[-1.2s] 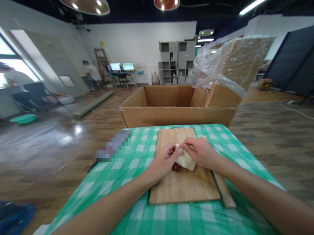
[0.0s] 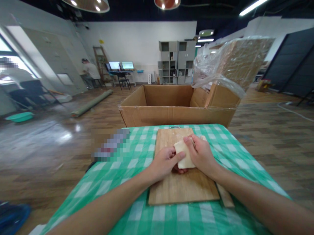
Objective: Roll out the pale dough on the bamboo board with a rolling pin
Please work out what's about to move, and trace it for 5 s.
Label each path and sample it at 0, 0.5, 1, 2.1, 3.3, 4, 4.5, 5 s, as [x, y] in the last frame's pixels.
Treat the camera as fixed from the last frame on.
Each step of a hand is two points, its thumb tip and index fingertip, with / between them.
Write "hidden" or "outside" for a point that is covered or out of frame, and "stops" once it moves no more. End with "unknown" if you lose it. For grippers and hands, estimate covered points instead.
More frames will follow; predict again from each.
pale dough sheet: [185, 155] [187, 148] [177, 151] [178, 142] [183, 170] stops
wooden rolling pin: [214, 168] [214, 168] [214, 168] [214, 168] [178, 158] [183, 156] [184, 164] [184, 154]
left hand: [187, 153]/[186, 161] [190, 158]/[186, 164] [174, 138]/[174, 143] [171, 139]/[176, 142] [169, 136]/[166, 145] [180, 145]/[179, 141] [178, 155]/[178, 143] [181, 143]/[180, 141]
right hand: [185, 138]/[186, 147] [192, 131]/[192, 142] [180, 139]/[181, 151] [179, 148]/[178, 149] [199, 165]/[197, 163] [187, 154]/[183, 149] [186, 176]/[189, 155] [188, 153]/[187, 148]

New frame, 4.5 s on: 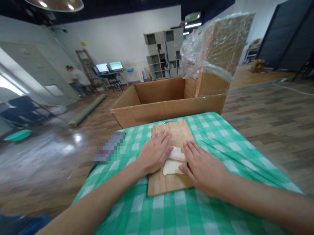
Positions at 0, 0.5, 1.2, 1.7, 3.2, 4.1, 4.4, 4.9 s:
wooden rolling pin: [177, 155] [178, 146] [176, 156] [175, 147] [178, 144] [176, 147] [177, 148] [180, 165]
left hand: [172, 148]/[172, 137] [175, 136]/[175, 135] [171, 157]/[168, 142] [169, 141]/[167, 135] [172, 138]/[172, 136] [170, 139]/[162, 134] [172, 144]/[163, 134] [178, 187]/[169, 157]
right hand: [180, 166]/[182, 147] [182, 144]/[181, 140] [181, 169]/[180, 147] [177, 140]/[175, 135] [182, 137]/[178, 134] [176, 140]/[175, 136] [177, 144]/[177, 134] [189, 200]/[184, 161]

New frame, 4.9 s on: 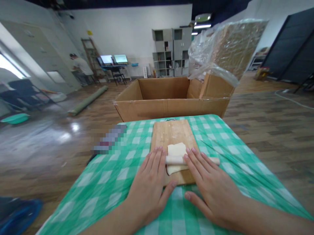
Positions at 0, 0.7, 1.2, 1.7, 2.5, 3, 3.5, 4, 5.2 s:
wooden rolling pin: [181, 161] [179, 145] [181, 161] [179, 147] [180, 157] [178, 147] [179, 155] [179, 149] [180, 162]
left hand: [176, 182]/[169, 153] [173, 142]/[167, 134] unknown
right hand: [186, 195]/[184, 158] [180, 142]/[178, 136] [187, 200]/[185, 159] [183, 144]/[180, 138] [189, 165]/[182, 151] [181, 143]/[181, 137] [185, 162]/[187, 143] [184, 147]/[184, 138] [188, 176]/[185, 150]

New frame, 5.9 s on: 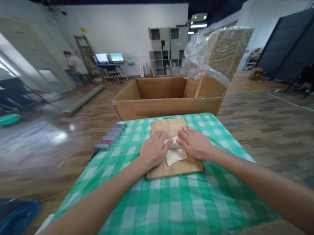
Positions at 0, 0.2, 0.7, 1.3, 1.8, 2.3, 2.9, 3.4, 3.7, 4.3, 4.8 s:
wooden rolling pin: [175, 144] [176, 155] [175, 155] [178, 156] [180, 158] [175, 143] [177, 162] [174, 155] [175, 155] [173, 166] [172, 155]
left hand: [171, 139]/[166, 135] [173, 167]/[166, 146] [173, 173]/[165, 150] [178, 183]/[169, 155] [175, 184]/[170, 156] [169, 140]/[163, 135] [176, 195]/[168, 163] [171, 168]/[165, 150] [168, 149]/[164, 142] [168, 188]/[161, 158] [169, 148]/[166, 145]
right hand: [177, 140]/[177, 134] [180, 169]/[181, 144] [184, 165]/[178, 145] [186, 165]/[181, 143] [192, 180]/[186, 150] [179, 138]/[175, 133] [194, 196]/[185, 157] [182, 154]/[177, 141] [182, 158]/[178, 142] [184, 202]/[178, 161] [177, 156]/[174, 143]

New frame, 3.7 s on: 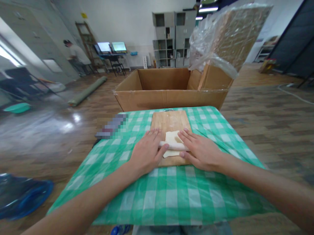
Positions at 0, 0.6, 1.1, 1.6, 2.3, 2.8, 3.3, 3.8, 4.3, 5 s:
wooden rolling pin: [174, 146] [172, 156] [172, 146] [173, 155] [175, 146] [175, 153] [176, 144] [176, 150] [175, 153] [174, 151]
left hand: [168, 141]/[165, 133] [166, 176]/[161, 148] [168, 139]/[167, 137] [168, 161]/[163, 142] [170, 140]/[166, 134] [171, 156]/[166, 139] [171, 138]/[166, 131] [172, 146]/[166, 134] [170, 160]/[165, 139] [169, 158]/[165, 140]
right hand: [181, 150]/[179, 134] [180, 190]/[177, 151] [176, 147]/[174, 134] [178, 180]/[175, 145] [181, 144]/[175, 135] [181, 172]/[180, 143] [181, 137]/[176, 130] [184, 153]/[181, 134] [182, 166]/[180, 142] [181, 160]/[179, 138]

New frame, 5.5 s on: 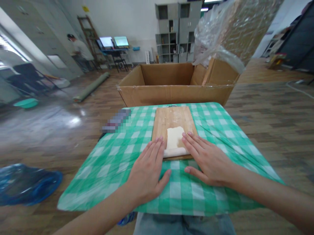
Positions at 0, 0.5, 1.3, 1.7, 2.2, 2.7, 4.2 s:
wooden rolling pin: [177, 151] [175, 136] [173, 145] [174, 135] [174, 149] [172, 136] [178, 136]
left hand: [171, 170]/[167, 144] [167, 130]/[168, 126] [168, 142]/[167, 126] [171, 124]/[170, 119] [166, 163]/[164, 134] [168, 131]/[167, 124] [174, 131]/[170, 122]
right hand: [185, 172]/[181, 140] [179, 132]/[176, 126] [173, 160]/[176, 133] [177, 133]/[182, 121] [169, 175]/[174, 141] [174, 134]/[177, 124] [185, 135]/[186, 123]

